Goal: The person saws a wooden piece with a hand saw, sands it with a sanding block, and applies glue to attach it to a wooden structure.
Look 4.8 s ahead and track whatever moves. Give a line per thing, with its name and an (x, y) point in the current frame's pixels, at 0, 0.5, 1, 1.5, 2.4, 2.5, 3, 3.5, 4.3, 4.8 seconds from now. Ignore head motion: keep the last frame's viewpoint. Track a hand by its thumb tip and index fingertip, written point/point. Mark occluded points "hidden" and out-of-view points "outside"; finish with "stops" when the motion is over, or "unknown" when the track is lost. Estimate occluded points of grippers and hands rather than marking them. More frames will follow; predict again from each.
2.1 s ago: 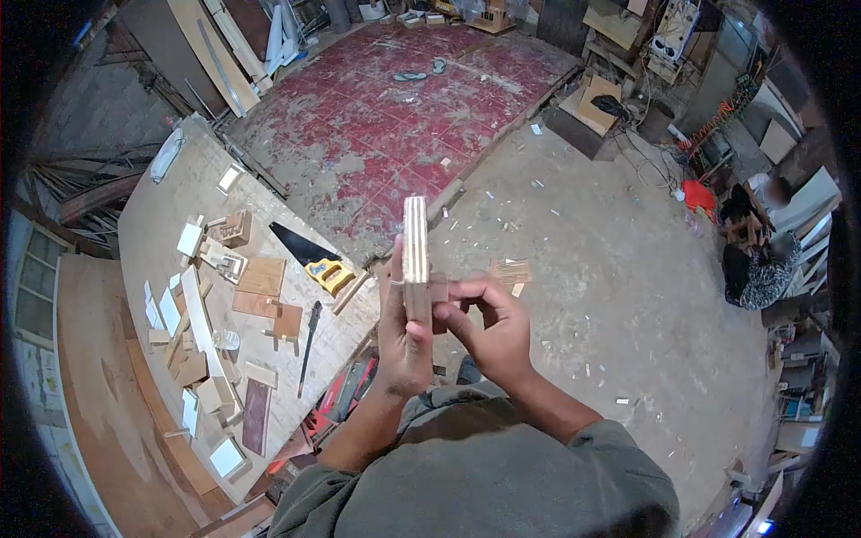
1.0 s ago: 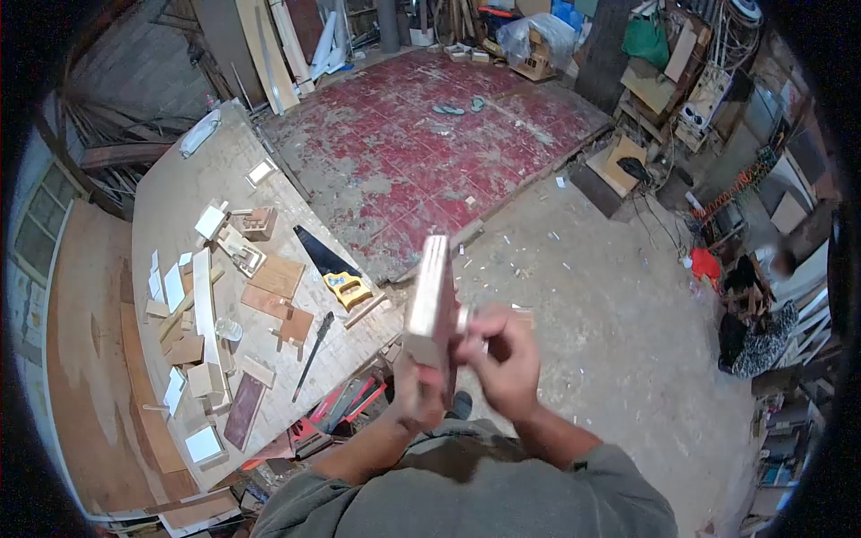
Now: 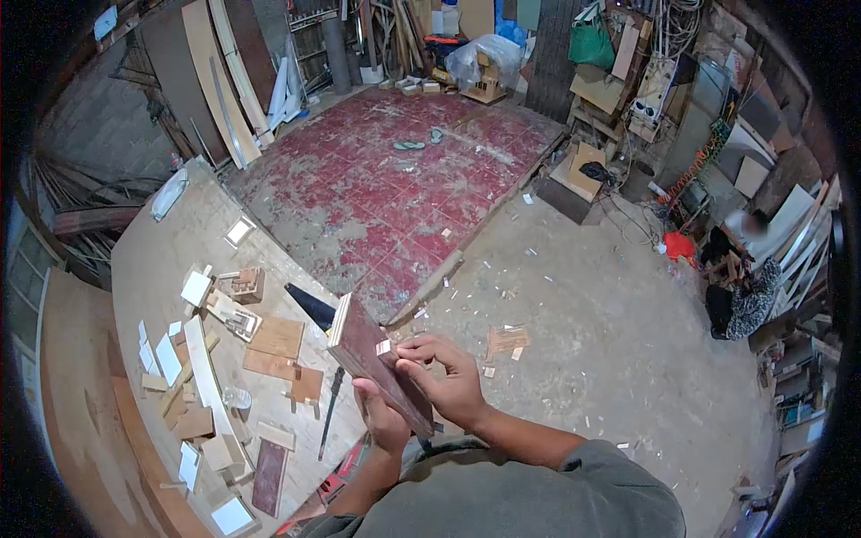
plywood sanding block with dark red sandpaper: (377, 360) (330, 338) (301, 319) (299, 304) (278, 310) (301, 323) (307, 349) (290, 353) (305, 379) (297, 371)
small wooden piece: (386, 351) (350, 349) (325, 357) (320, 316) (309, 367) (315, 334) (353, 300) (319, 387) (317, 369) (305, 376)
left hand: (347, 382)/(384, 345) (311, 368)/(347, 341) (283, 360)/(317, 318) (270, 342)/(315, 301) (255, 365)/(303, 307) (274, 375)/(318, 318) (269, 362)/(313, 325) (259, 357)/(304, 336) (272, 356)/(325, 355) (263, 347)/(317, 347)
right hand: (401, 369)/(406, 354) (352, 369)/(357, 355) (323, 367)/(329, 352) (314, 340)/(324, 328) (314, 378)/(322, 360) (313, 357)/(323, 340) (342, 311)/(354, 289) (319, 390)/(310, 370) (315, 397)/(310, 376) (302, 399)/(302, 382)

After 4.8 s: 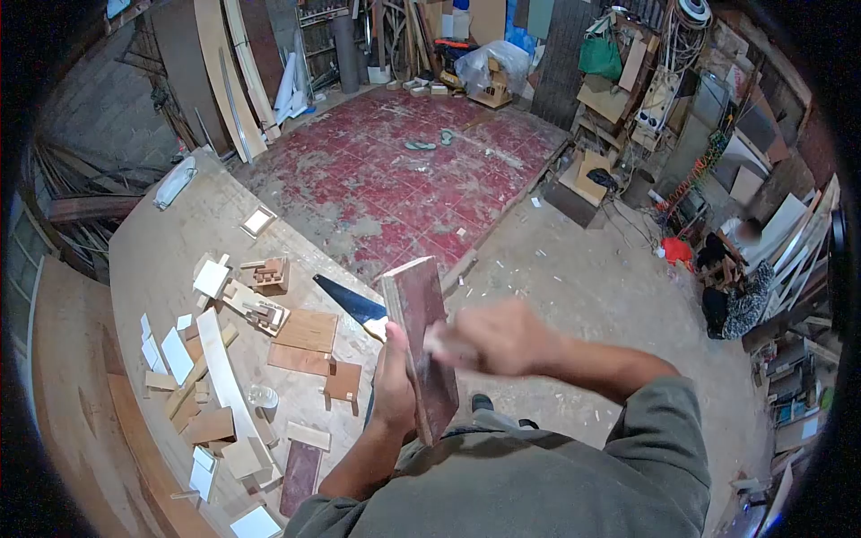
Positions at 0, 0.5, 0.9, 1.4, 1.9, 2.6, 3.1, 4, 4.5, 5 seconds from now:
plywood sanding block with dark red sandpaper: (422, 347) (438, 340) (461, 333) (449, 311) (485, 298) (519, 267) (527, 259) (478, 326) (371, 384) (282, 433)
small wooden piece: (448, 347) (464, 349) (488, 310) (549, 276) (530, 288) (541, 278) (536, 288) (495, 342) (426, 317) (325, 366)
left hand: (384, 323)/(439, 321) (393, 321)/(452, 317) (414, 314)/(471, 312) (395, 306)/(453, 283) (427, 296)/(472, 272) (482, 278)/(500, 260) (492, 269)/(507, 256) (447, 331)/(470, 314) (332, 396)/(362, 359) (247, 437)/(272, 407)
right hand: (445, 373)/(443, 355) (463, 365)/(460, 346) (478, 342)/(483, 319) (539, 290)/(535, 263) (535, 300)/(529, 273) (534, 293)/(534, 265) (545, 293)/(542, 272) (502, 338)/(490, 324) (419, 337)/(407, 310) (326, 379)/(316, 367)

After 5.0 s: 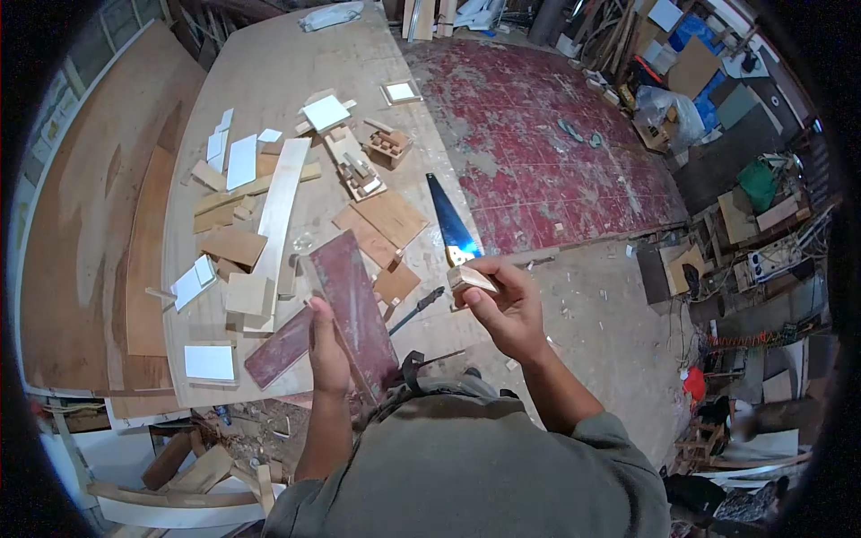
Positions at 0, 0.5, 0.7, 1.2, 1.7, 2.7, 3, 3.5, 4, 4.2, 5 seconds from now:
plywood sanding block with dark red sandpaper: (352, 315) (325, 316) (309, 324) (319, 315) (358, 291) (295, 340) (293, 341) (302, 345) stops
small wooden piece: (471, 281) (407, 278) (386, 284) (437, 279) (512, 269) (467, 291) (446, 301) (371, 306) (290, 345) (282, 342) (274, 316)
left hand: (306, 297)/(353, 279) (263, 309)/(306, 279) (250, 322)/(288, 290) (274, 301)/(315, 274) (334, 262)/(372, 244) (312, 324)/(282, 317) (308, 326)/(279, 321) (376, 326)/(365, 305) (292, 347)/(293, 338) (282, 344)/(281, 331) (275, 317)/(272, 312)
right hand: (464, 296)/(457, 276) (403, 288)/(397, 272) (386, 282)/(371, 289) (439, 268)/(426, 290) (524, 250)/(497, 278) (468, 273)/(464, 298) (440, 287)/(444, 311) (367, 306)/(352, 302) (393, 263)/(385, 267) (399, 245)/(392, 249) (308, 240)/(310, 238)

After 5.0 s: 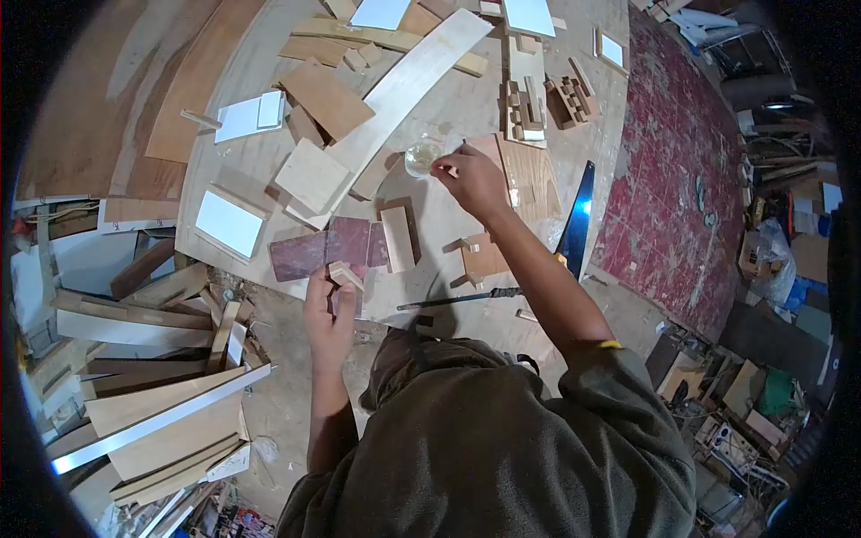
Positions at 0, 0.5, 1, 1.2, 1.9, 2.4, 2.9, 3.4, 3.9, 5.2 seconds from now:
small wooden piece: (346, 276) (326, 271) (352, 257) (355, 253) (352, 252) (356, 260) (442, 337) (526, 444) (543, 472) (558, 484)
flat glue applicator stick: (429, 164) (417, 158) (420, 152) (420, 154) (415, 156) (420, 154) (532, 306) (602, 461) (600, 489) (620, 487)
left hand: (347, 282)/(345, 267) (329, 276)/(327, 263) (354, 263)/(352, 248) (357, 258)/(355, 245) (354, 257)/(352, 244) (359, 269)/(358, 250) (439, 353)/(447, 322) (520, 463)/(536, 423) (538, 486)/(558, 453) (554, 496)/(576, 462)
right hand: (436, 172)/(439, 169) (421, 158)/(426, 155) (427, 150)/(431, 146) (428, 150)/(431, 146) (422, 154)/(430, 153) (444, 148)/(449, 150) (576, 301)/(566, 299) (634, 438)/(637, 428) (633, 463)/(630, 451) (646, 460)/(645, 454)

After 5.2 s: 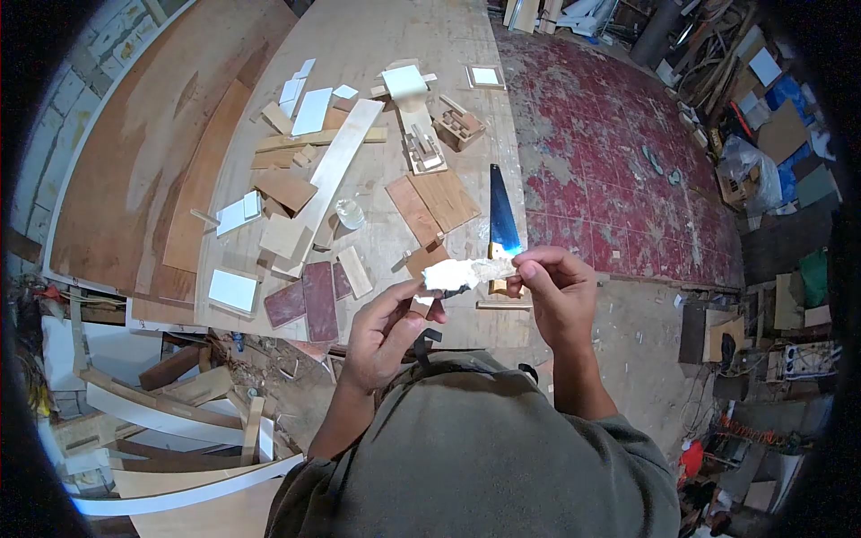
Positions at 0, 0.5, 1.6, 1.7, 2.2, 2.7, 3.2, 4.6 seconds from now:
small wooden piece: (420, 307) (422, 308) (420, 315) (422, 313) (417, 305) (415, 298) (411, 295) (404, 291)
flat glue applicator stick: (470, 273) (467, 291) (462, 303) (459, 291) (464, 291) (453, 275) stops
left hand: (416, 317)/(432, 285) (417, 318)/(434, 285) (416, 324)/(436, 293) (417, 321)/(436, 292) (411, 311)/(432, 283) (408, 304)/(429, 275) (405, 302)/(423, 274) (397, 298)/(422, 272)
right hand: (523, 265)/(514, 259) (516, 287)/(517, 273) (511, 306)/(502, 292) (509, 303)/(500, 287) (514, 293)/(504, 279) (504, 286)/(494, 270) (498, 284)/(490, 264) (495, 280)/(491, 268)

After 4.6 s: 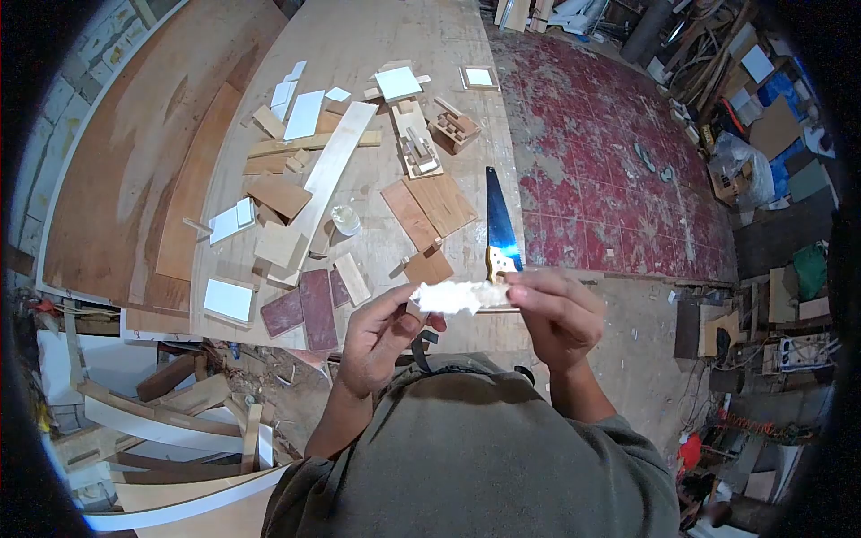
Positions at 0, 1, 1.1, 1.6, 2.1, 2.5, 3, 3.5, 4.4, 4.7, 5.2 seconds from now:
small wooden piece: (416, 309) (419, 303) (416, 303) (408, 312) (380, 309) (331, 313) (285, 293) (274, 282) (376, 275) (422, 285) (455, 258)
flat glue applicator stick: (461, 296) (460, 278) (468, 280) (444, 291) (421, 276) (377, 275) (355, 215) (340, 204) stops
left hand: (409, 317)/(433, 289) (407, 317)/(430, 283) (403, 317)/(426, 283) (398, 319)/(422, 285) (369, 324)/(387, 290) (322, 326)/(342, 293) (283, 306)/(296, 289) (275, 291)/(277, 275) (367, 272)/(374, 275) (415, 280)/(422, 288) (364, 300)/(373, 304)
right hand: (508, 297)/(506, 287) (511, 279)/(507, 275) (514, 281)/(511, 276) (499, 283)/(493, 277) (463, 279)/(455, 268) (412, 273)/(396, 264) (376, 217)/(367, 206) (345, 197)/(342, 196) (391, 300)/(390, 265) (431, 299)/(426, 280) (461, 264)/(459, 253)

